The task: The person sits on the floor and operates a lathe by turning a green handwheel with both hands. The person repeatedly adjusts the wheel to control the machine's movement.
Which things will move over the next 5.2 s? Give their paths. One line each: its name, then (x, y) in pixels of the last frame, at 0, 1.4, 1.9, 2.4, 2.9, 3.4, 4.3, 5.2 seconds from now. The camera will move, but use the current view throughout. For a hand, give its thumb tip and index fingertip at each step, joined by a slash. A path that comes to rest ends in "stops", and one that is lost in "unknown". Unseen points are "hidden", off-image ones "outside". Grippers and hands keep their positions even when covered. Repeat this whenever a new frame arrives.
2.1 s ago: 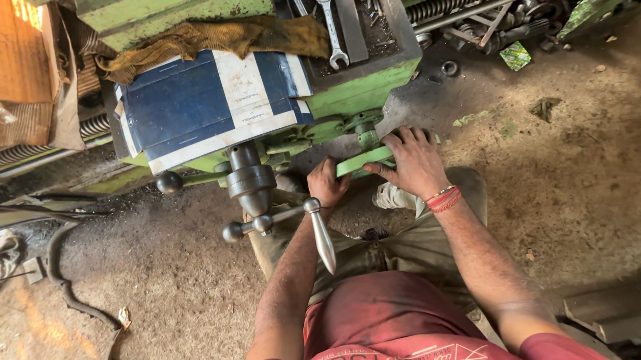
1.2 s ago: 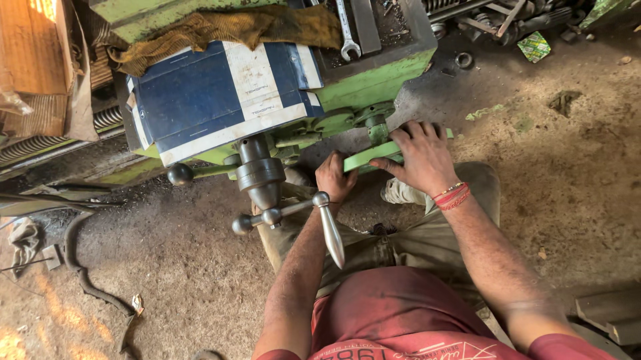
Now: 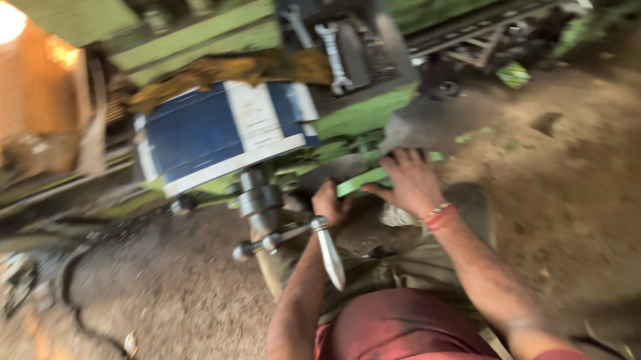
left hand: (350, 192)/(337, 188) (341, 193)/(331, 185) (343, 193)/(329, 180) (353, 187)/(340, 179) (353, 183)/(339, 179) (351, 183)/(339, 179) (361, 183)/(354, 174) (359, 185)/(347, 181)
right hand: (365, 190)/(384, 162) (354, 197)/(375, 168) (356, 194)/(373, 165) (361, 188)/(377, 161) (361, 188)/(378, 160) (358, 190)/(377, 160) (355, 192)/(373, 164) (378, 184)/(394, 157)

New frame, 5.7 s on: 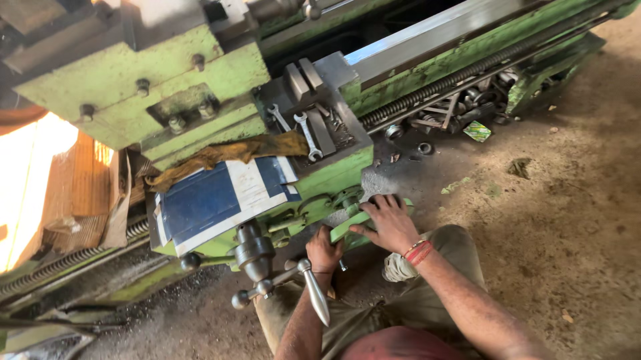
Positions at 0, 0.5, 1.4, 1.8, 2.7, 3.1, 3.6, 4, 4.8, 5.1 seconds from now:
right hand: (352, 230)/(364, 206) (350, 236)/(363, 211) (347, 231)/(358, 208) (346, 230)/(356, 207) (343, 232)/(353, 208) stops

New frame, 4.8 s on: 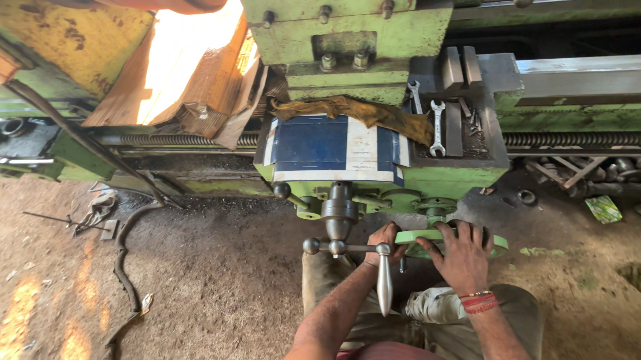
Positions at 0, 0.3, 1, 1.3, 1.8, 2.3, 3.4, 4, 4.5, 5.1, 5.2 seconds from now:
right hand: (419, 244)/(440, 225) (419, 242)/(439, 224) (418, 242)/(436, 222) (417, 241)/(436, 223) (420, 238)/(440, 219) (423, 235)/(443, 216) (417, 240)/(433, 219) (409, 240)/(427, 222) stops

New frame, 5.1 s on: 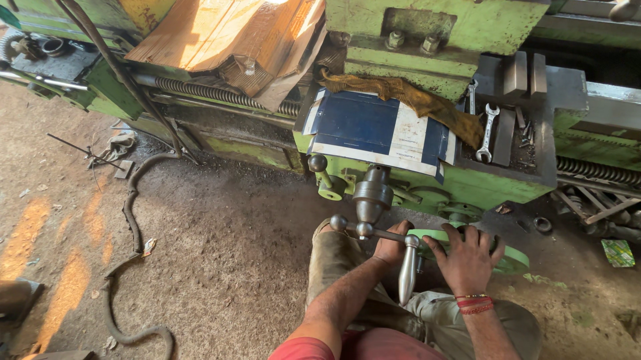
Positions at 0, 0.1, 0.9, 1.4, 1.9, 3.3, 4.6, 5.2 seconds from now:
right hand: (426, 242)/(448, 227) (425, 242)/(447, 227) (424, 242)/(445, 227) (423, 241)/(443, 227) (421, 240)/(440, 225) (461, 247)/(484, 233) (453, 249)/(476, 231) (449, 250)/(473, 233)

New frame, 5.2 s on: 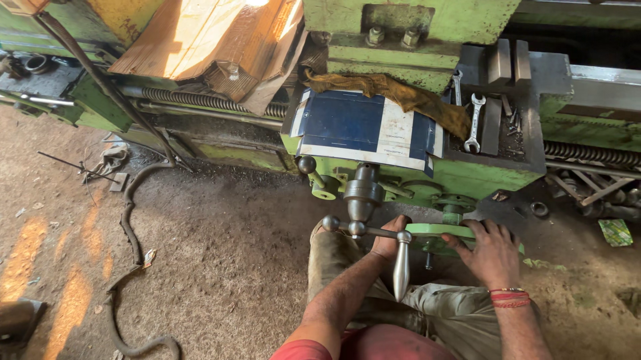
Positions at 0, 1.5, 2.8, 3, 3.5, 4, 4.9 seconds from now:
right hand: (444, 242)/(468, 224) (439, 241)/(462, 226) (436, 238)/(457, 222) (434, 238)/(458, 222) (433, 238)/(456, 222) (433, 237)/(456, 222) (427, 238)/(450, 223)

